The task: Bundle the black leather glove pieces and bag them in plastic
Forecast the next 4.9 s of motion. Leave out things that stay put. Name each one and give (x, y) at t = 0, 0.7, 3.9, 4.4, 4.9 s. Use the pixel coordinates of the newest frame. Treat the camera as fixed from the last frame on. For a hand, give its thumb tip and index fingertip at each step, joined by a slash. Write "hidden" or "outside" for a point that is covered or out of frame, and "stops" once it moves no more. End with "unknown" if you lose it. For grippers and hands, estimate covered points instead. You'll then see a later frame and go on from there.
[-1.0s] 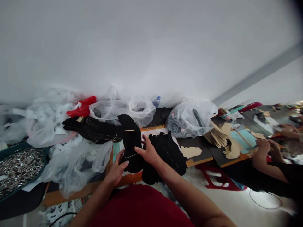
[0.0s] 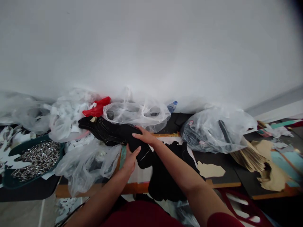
string-tied bundle of black leather pieces: (138, 143) (128, 123) (133, 125) stops
stack of black leather pieces with tan backs: (173, 169) (173, 169) (181, 173) (172, 174) (162, 167)
left hand: (140, 146)/(132, 141) (136, 147)/(130, 138) (162, 164)/(154, 157) unknown
right hand: (132, 134)/(133, 127) (134, 129)/(133, 121) (180, 168)/(179, 169) (163, 164)/(163, 161) (156, 157)/(156, 156)

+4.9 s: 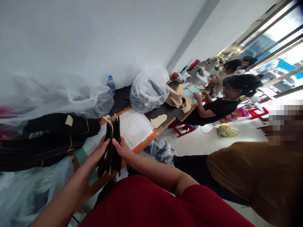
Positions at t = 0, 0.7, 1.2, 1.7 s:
stack of black leather pieces with tan backs: (111, 146) (106, 146) (108, 146) (102, 143)
left hand: (109, 137)/(110, 135) (103, 142)/(103, 139) (106, 145)/(100, 140) (105, 141)/(102, 139)
right hand: (112, 139)/(114, 138) (107, 143)/(108, 142) (111, 142)/(112, 140) (101, 147)/(106, 140)

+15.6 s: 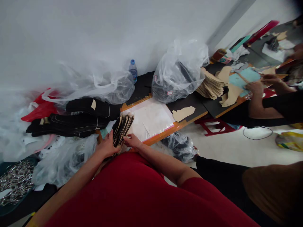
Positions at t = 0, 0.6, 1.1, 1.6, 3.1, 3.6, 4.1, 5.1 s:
stack of black leather pieces with tan backs: (122, 129) (121, 129) (122, 130) (123, 131) (125, 137) (128, 131) (126, 129) (125, 127)
left hand: (120, 148)/(112, 130) (118, 148)/(110, 130) (117, 147)/(108, 132) (117, 149)/(111, 137) unknown
right hand: (123, 137)/(125, 136) (124, 144)/(117, 131) (127, 140)/(114, 130) (125, 138)/(114, 133) (132, 142)/(121, 129) (127, 144)/(120, 129) (119, 143)/(115, 129) (131, 130)/(119, 120)

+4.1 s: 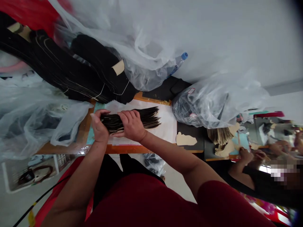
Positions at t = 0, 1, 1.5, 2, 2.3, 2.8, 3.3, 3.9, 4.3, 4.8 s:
stack of black leather pieces with tan backs: (129, 120) (128, 116) (127, 115) (128, 115) (129, 115) (130, 115) (129, 114) (133, 113) (132, 113) (141, 107)
right hand: (111, 132)/(116, 112) (131, 124)/(127, 105) (135, 124)/(135, 104) (116, 128)/(121, 106) (114, 128)/(120, 104) (119, 129)/(119, 106) (123, 127)/(123, 105) (119, 125)/(119, 104) (121, 122)/(121, 103) (121, 112)/(120, 102)

